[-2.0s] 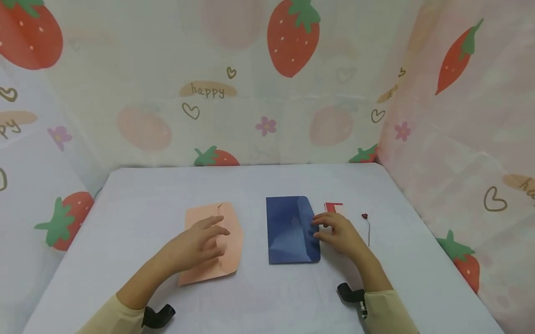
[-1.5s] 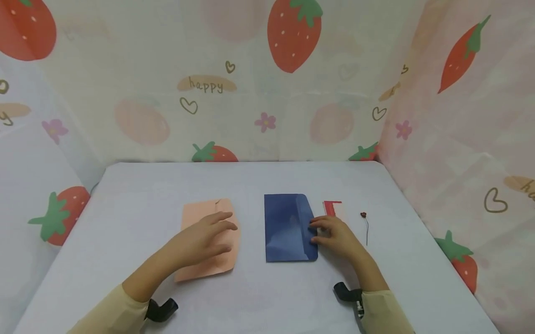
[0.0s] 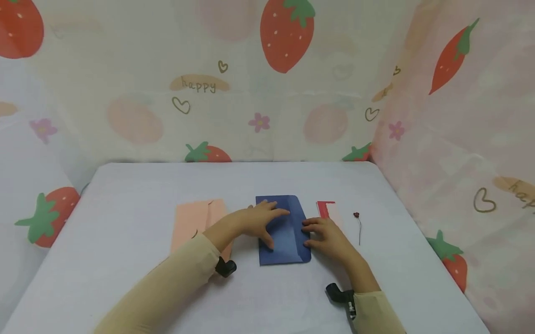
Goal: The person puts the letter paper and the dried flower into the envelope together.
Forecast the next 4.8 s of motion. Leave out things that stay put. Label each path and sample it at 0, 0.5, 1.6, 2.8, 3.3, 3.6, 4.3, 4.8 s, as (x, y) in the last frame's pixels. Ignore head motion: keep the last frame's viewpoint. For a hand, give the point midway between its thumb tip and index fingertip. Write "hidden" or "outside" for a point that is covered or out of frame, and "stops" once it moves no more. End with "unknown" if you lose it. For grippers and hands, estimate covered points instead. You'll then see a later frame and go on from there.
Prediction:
red and pink folded letter paper: (327, 213) (327, 213) (327, 213) (327, 213) (339, 227) (338, 226) (340, 226) (341, 230)
right hand: (297, 231) (297, 232) (297, 232) (330, 218) (329, 222) stops

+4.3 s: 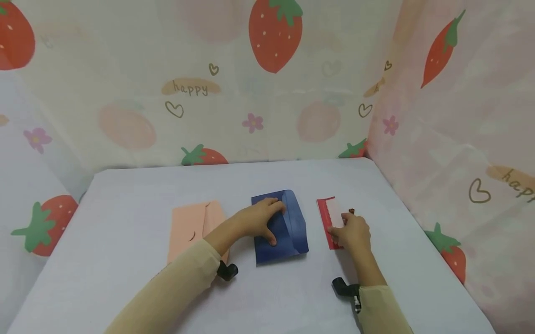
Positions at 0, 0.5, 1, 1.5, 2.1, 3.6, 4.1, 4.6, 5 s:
dark blue envelope: (279, 227) (279, 228) (279, 227) (279, 227) (278, 232) (281, 235) (285, 236) stops
red and pink folded letter paper: (331, 223) (331, 226) (329, 221) (320, 210) (302, 220) (294, 231) (295, 231) (294, 231) hidden
left hand: (277, 224) (277, 224) (277, 224) (277, 225) (278, 228) (281, 230) (284, 232) stops
right hand: (329, 219) (330, 219) (332, 216) (323, 209) (306, 215) (294, 221) (291, 224) stops

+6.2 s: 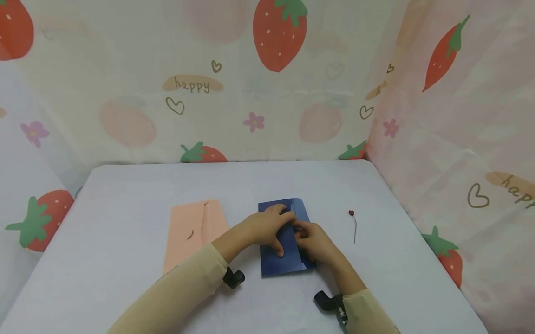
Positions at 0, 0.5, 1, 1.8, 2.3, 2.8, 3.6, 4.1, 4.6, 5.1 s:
right hand: (288, 228) (288, 227) (291, 222) (312, 212) (327, 208) (344, 208) (347, 215) (347, 218) (348, 218) (346, 212)

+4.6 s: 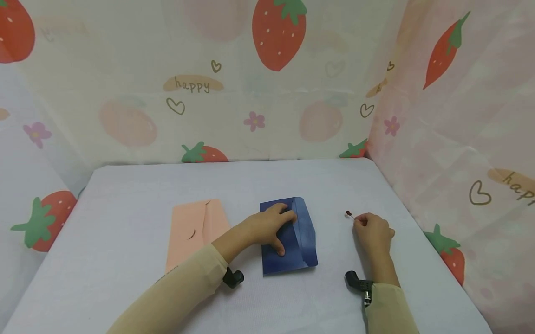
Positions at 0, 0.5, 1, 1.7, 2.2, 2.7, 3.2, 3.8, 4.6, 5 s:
dried red flower with thin stem: (354, 219) (354, 214) (353, 210) (336, 219) (327, 218) (319, 217) (309, 220) (304, 222) (296, 217) hidden
right hand: (349, 217) (347, 211) (341, 207) (325, 211) (319, 212) (311, 214) (303, 215) (299, 219) (288, 220) (286, 222)

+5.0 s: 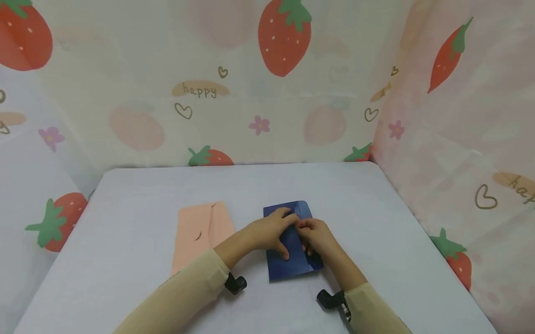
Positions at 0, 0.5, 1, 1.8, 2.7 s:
dark blue envelope: (293, 241) (292, 241) (293, 241) (292, 240) (285, 230)
right hand: (290, 224) (289, 228) (287, 228) (293, 228) (302, 215)

